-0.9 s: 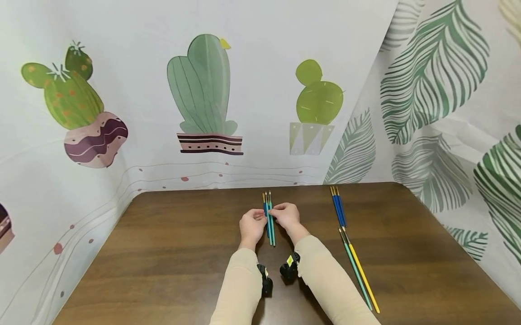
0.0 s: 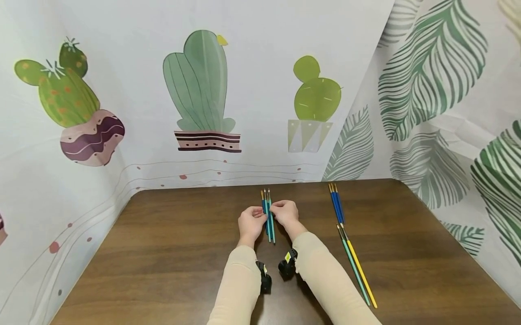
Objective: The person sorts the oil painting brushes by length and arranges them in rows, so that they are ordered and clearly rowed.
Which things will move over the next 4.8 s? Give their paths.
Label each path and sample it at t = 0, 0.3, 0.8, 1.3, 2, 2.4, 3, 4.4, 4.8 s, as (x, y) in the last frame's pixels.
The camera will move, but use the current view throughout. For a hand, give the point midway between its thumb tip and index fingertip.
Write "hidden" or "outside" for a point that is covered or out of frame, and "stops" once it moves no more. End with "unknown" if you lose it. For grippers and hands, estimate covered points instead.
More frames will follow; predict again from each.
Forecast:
long mint-green paintbrush: (271, 217) (273, 217) (275, 216) (281, 215) (300, 215) (312, 216) (328, 220) (357, 232) (360, 237)
right hand: (272, 207) (273, 207) (275, 205) (280, 204) (300, 204) (311, 204) (325, 203) (352, 214) (356, 218)

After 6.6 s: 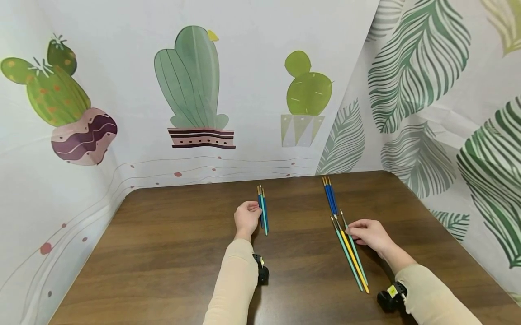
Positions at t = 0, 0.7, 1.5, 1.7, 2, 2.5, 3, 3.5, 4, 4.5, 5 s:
right hand: (349, 230) (349, 229) (340, 208) (329, 202) (314, 200) (292, 201) (279, 202) (272, 200) (270, 200) (265, 203) (265, 204)

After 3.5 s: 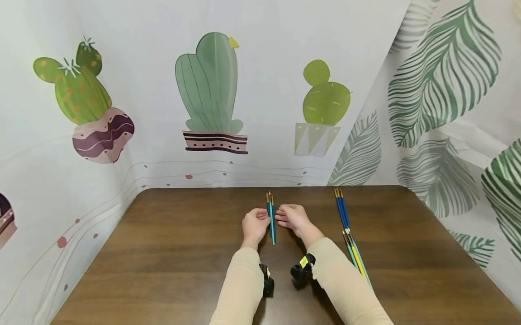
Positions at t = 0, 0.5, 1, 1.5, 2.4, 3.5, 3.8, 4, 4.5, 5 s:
short blue paintbrush: (274, 217) (273, 217) (272, 217) (274, 217) (279, 218) (300, 215) (308, 214) (313, 212) (322, 212) (331, 211)
right hand: (282, 208) (280, 208) (274, 211) (275, 211) (279, 209) (300, 205) (309, 203) (313, 202) (322, 202) (332, 200)

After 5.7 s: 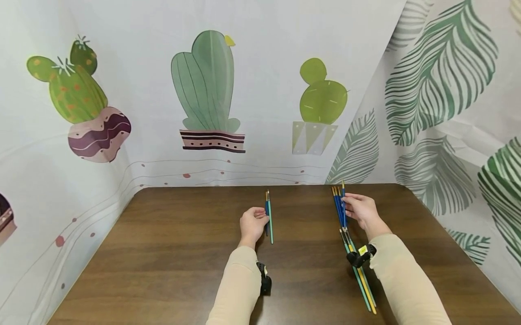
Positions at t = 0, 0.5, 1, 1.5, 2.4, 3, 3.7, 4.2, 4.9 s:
right hand: (345, 197) (350, 195) (349, 197) (348, 199) (348, 201) (354, 199) (347, 195) (330, 198) (299, 203)

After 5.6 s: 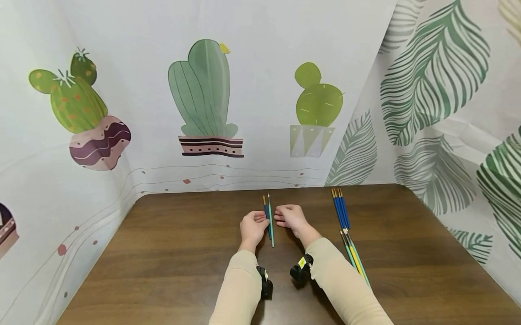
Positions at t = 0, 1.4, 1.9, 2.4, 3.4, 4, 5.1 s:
long mint-green paintbrush: (271, 220) (270, 221) (270, 220) (270, 220) (278, 221) (296, 218) (343, 222)
right hand: (279, 208) (272, 207) (270, 208) (270, 211) (278, 210) (295, 205) (342, 208)

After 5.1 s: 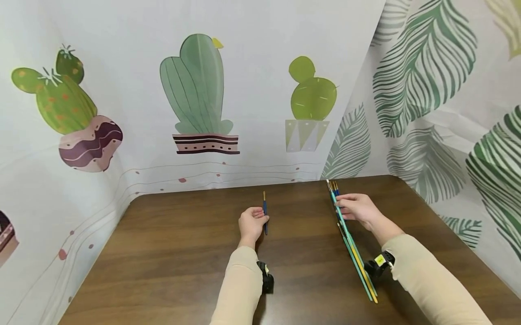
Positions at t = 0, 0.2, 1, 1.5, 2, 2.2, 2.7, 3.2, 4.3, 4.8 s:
long mint-green paintbrush: (340, 215) (348, 218) (363, 243) (367, 254) (368, 261) (366, 261) stops
short blue paintbrush: (265, 213) (266, 213) (266, 213) (265, 213) (266, 213) (265, 214) (266, 213) (266, 212) (277, 211) (298, 208)
left hand: (267, 214) (267, 214) (267, 213) (267, 213) (267, 213) (267, 214) (268, 213) (265, 212) (276, 210) (296, 208)
right hand: (338, 201) (344, 206) (359, 230) (362, 240) (362, 245) (362, 247) stops

